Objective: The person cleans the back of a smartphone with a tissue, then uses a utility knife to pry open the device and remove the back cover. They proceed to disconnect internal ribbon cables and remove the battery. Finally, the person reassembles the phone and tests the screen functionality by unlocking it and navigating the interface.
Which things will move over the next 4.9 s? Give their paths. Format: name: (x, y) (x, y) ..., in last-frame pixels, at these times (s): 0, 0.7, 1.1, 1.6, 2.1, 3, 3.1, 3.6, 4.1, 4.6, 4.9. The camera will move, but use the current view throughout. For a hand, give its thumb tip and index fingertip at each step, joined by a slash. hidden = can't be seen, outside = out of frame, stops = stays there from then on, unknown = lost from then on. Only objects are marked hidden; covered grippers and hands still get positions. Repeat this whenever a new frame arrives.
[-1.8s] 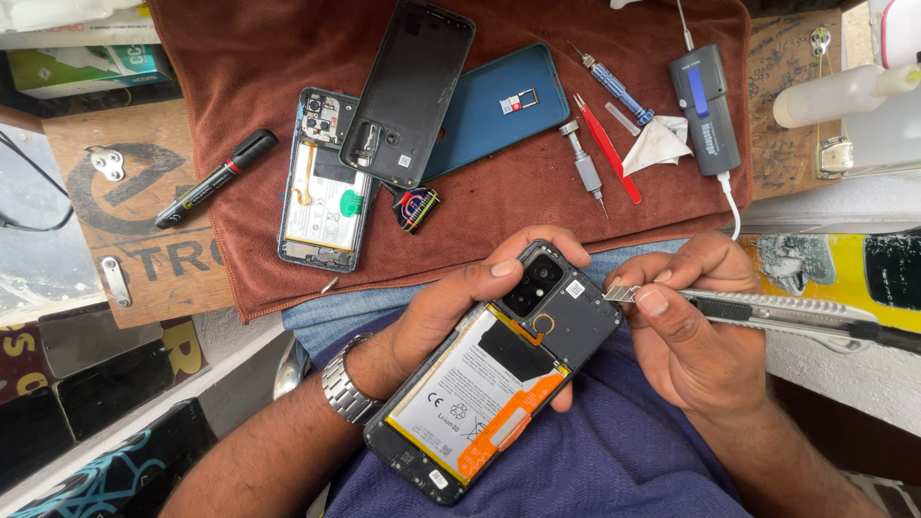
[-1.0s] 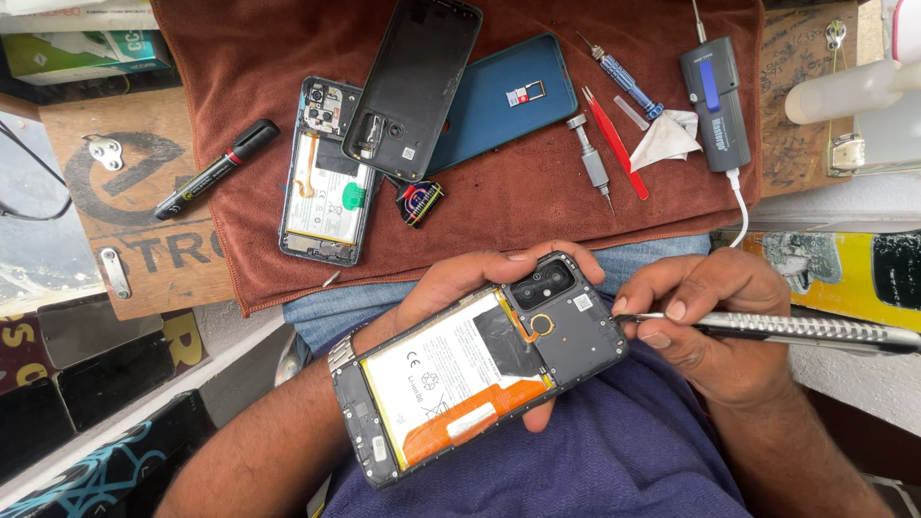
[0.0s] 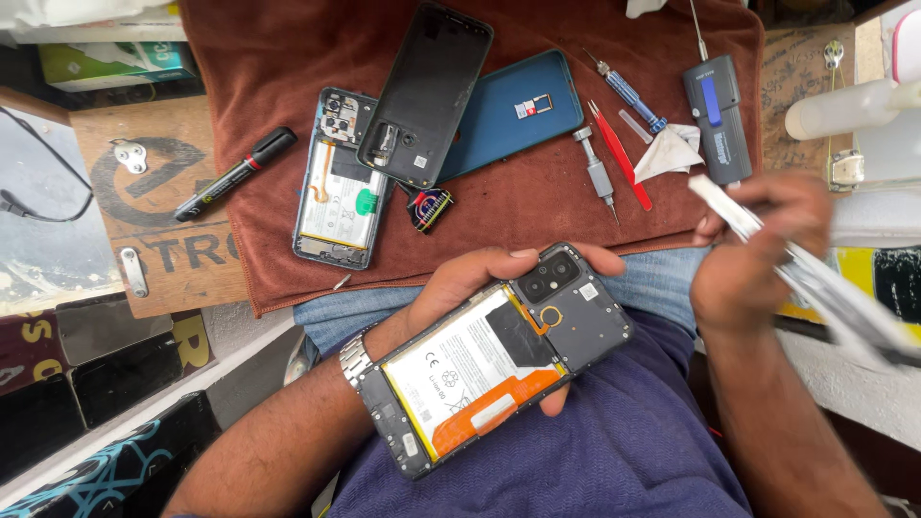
smartphone with orange-trimmed battery: (492, 361) (511, 326) (509, 337) (500, 325) (447, 120) (470, 107) stops
green phone back cover with black interior: (424, 95) (424, 95) (419, 127) (588, 125) (665, 144) (538, 206) (535, 211) (540, 308) (557, 338) (561, 352) (590, 354)
silver utility knife: (799, 269) (692, 180) (653, 147) (653, 147) (653, 147) (653, 147) (653, 147) (651, 152) (672, 161) (682, 156) (799, 181)
left hand: (528, 253)/(605, 279) (502, 219)/(576, 270) (500, 243)/(569, 300) (491, 207)/(591, 241) (460, 129)/(434, 62) (478, 128)/(574, 125) (471, 132)/(567, 122) (473, 177)/(568, 161) (459, 194)/(611, 188) (471, 212)/(607, 184) (530, 303)/(575, 205)
right hand: (769, 219)/(736, 198) (512, 117)/(456, 51) (462, 143)/(391, 62) (581, 134)/(577, 106) (684, 176)/(675, 120) (582, 237)/(571, 194) (579, 242)/(567, 201) (639, 145)/(663, 129) (659, 150)/(691, 121) (697, 131)/(687, 111) (773, 135)/(747, 137)

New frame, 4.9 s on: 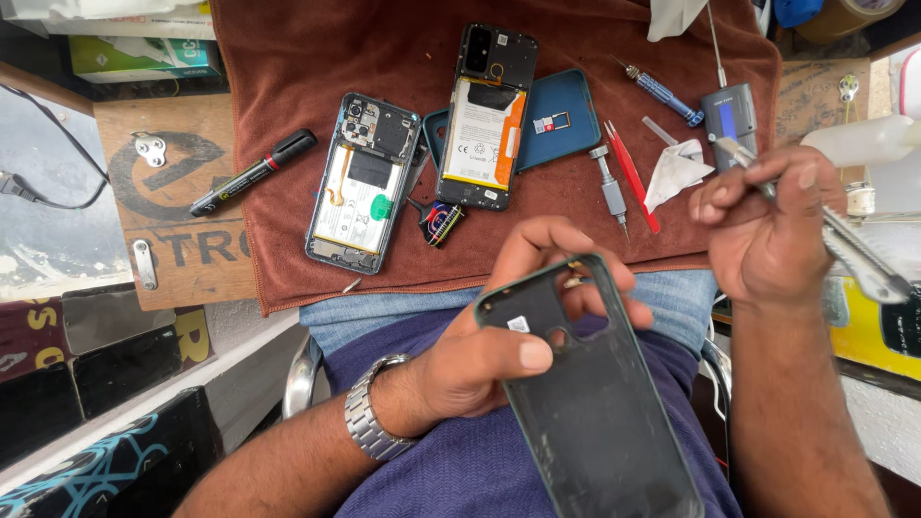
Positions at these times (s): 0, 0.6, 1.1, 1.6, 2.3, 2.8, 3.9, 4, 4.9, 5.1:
green phone back cover with black interior: (593, 396) (596, 381) (576, 375) (574, 378) (570, 378) (568, 377) (566, 377) (566, 378) (555, 365) (550, 320)
silver utility knife: (820, 223) (732, 415) (696, 437) (729, 406) (719, 417) (718, 408) (689, 426) (685, 431) (685, 421) (670, 421)
left hand: (536, 350)/(587, 238) (584, 407)/(577, 276) (589, 425)/(577, 298) (583, 420)/(570, 291) (584, 423)/(568, 291) (582, 422)/(568, 290) (585, 422)/(570, 302) (584, 422)/(570, 302) (579, 409)/(560, 279) (531, 356)/(556, 247)
right hand: (796, 174)/(768, 172) (655, 370)/(680, 336) (615, 393)/(689, 377) (636, 353)/(686, 342) (625, 362)/(674, 352) (617, 365)/(666, 355) (596, 384)/(652, 355) (590, 386)/(647, 355) (587, 376)/(635, 353) (587, 386)/(625, 353)

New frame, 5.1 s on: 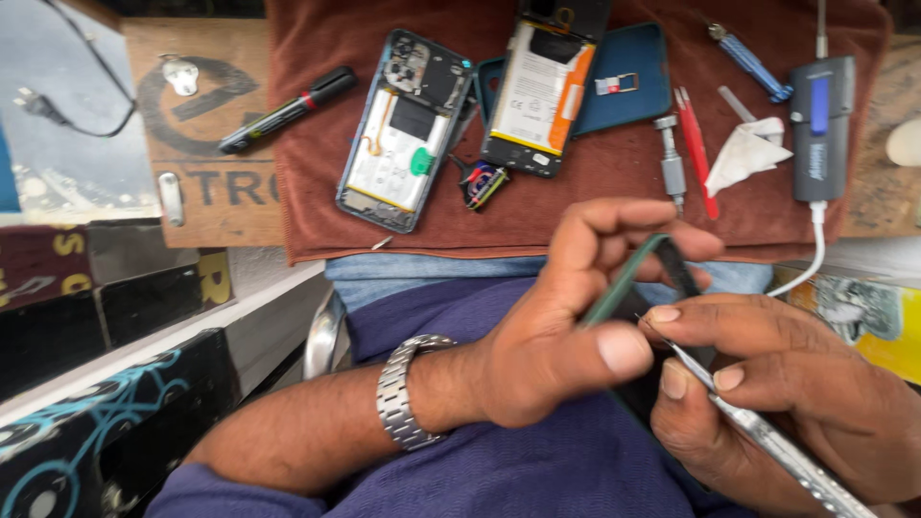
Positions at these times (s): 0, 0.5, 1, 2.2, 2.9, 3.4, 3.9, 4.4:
green phone back cover with black interior: (643, 309) (590, 317) stops
silver utility knife: (770, 439) (676, 433) (665, 436) (675, 433) (676, 436) (680, 457) (673, 454) (713, 457)
left hand: (624, 348)/(653, 226) (520, 228)/(641, 269) (531, 230)/(643, 273) (542, 225)/(630, 286) (540, 235)/(632, 280) (546, 237)/(633, 296) (550, 236)/(629, 299) (541, 219)/(618, 284)
right hand: (667, 385)/(726, 357) (587, 376)/(639, 364) (578, 374)/(619, 374) (580, 386)/(620, 380) (579, 391)/(617, 381) (580, 406)/(619, 398) (575, 403)/(618, 398) (598, 395)/(650, 393)

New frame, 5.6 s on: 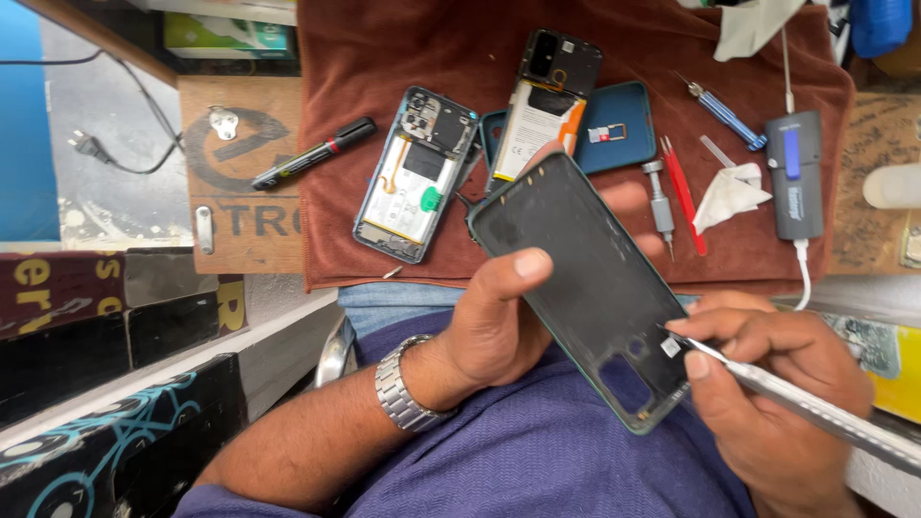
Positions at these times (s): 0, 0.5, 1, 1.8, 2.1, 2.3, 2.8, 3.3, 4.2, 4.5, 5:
green phone back cover with black interior: (587, 291) (613, 370) (615, 373) (613, 373) (613, 374) (610, 372) (612, 377) stops
silver utility knife: (806, 403) (722, 415) (727, 409) (715, 421) (715, 422) (710, 421) (705, 441) stops
left hand: (539, 250)/(598, 167) (613, 412)/(653, 268) (619, 417)/(660, 269) (622, 415)/(659, 268) (622, 411)/(656, 268) (618, 410)/(655, 270) (623, 421)/(660, 274) (623, 418)/(653, 270) (628, 425)/(657, 283) stops
right hand: (698, 351)/(738, 340) (638, 332)/(695, 330) (634, 334)/(695, 330) (624, 335)/(680, 337) (617, 342)/(674, 340) (611, 333)/(664, 343) (612, 366)/(654, 361) (626, 363)/(647, 351) (624, 371)/(651, 360) stops

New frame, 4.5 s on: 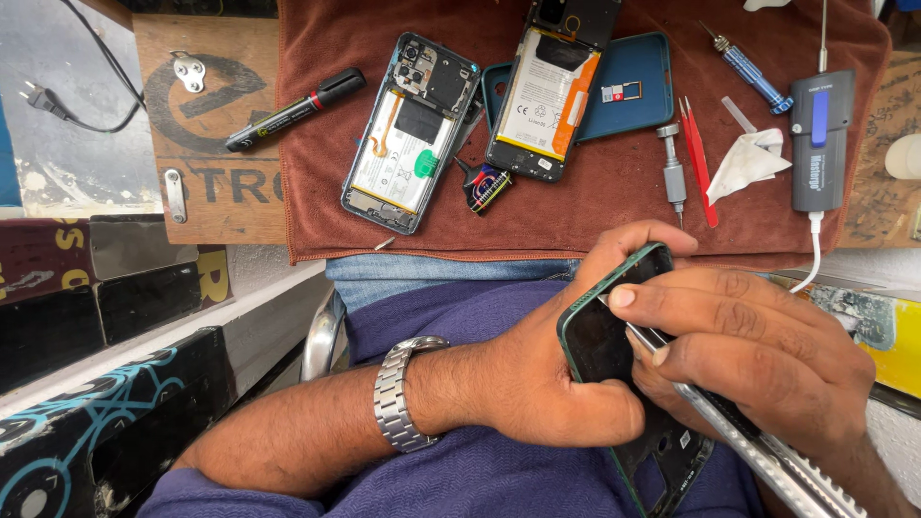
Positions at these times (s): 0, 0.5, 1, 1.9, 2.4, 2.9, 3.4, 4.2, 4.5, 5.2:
smartphone with orange-trimmed battery: (551, 86) (551, 86) (551, 86) (551, 86) (551, 86) (565, 80) (588, 179) (569, 190) (584, 193) (587, 189)
green phone back cover with black interior: (619, 363) (614, 362) (636, 371) (701, 221) (832, 168) (794, 174) (838, 185) (603, 183) (598, 186) (600, 193)
silver utility knife: (734, 435) (729, 432) (798, 439) (750, 164) stops
left hand: (629, 406)/(662, 256) (630, 404)/(661, 251) (634, 402)/(678, 242) (589, 189)/(553, 180) (623, 146)/(606, 94) (607, 111)/outside (599, 116)/(652, 121) (548, 126)/(650, 145) (555, 140)/(634, 119) (563, 128)/(586, 86)
right hand: (628, 352)/(660, 346) (623, 355)/(657, 341) (647, 361)/(695, 353) (636, 290)/(701, 193) outside/(767, 173) (910, 213)/(746, 184) outside/(783, 182) (556, 268)/(633, 154) (558, 275)/(621, 162) (607, 249)/(604, 229)

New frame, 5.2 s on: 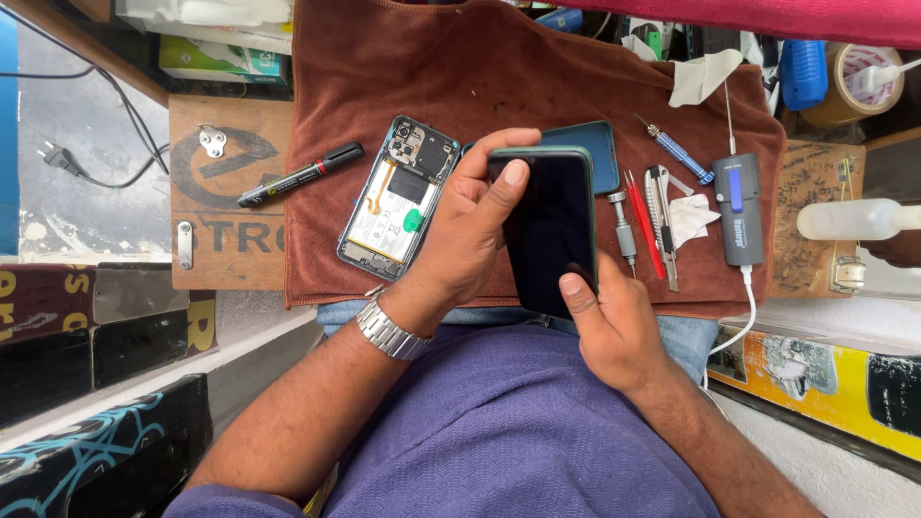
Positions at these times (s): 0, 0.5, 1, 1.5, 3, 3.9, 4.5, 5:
smartphone with orange-trimmed battery: (547, 230) (599, 249) (629, 246) (648, 252) (620, 242) (652, 260) (637, 274) (522, 158)
green phone back cover with black interior: (554, 227) (593, 238) (626, 236) (639, 250) (611, 241) (641, 256) (629, 267) hidden
left hand: (518, 173)/(535, 145) (578, 250)/(602, 218) (585, 244)/(600, 196) (601, 254)/(604, 221) (581, 242)/(586, 215) (584, 263)/(600, 233) (572, 298)/(593, 244) (471, 153)/(548, 157)
right hand: (565, 275)/(563, 261) (619, 258)/(639, 225) (651, 263)/(689, 244) (639, 261)/(661, 246) (613, 260)/(629, 230) (637, 277)/(660, 242) (675, 272)/(683, 255) (583, 170)/(581, 152)

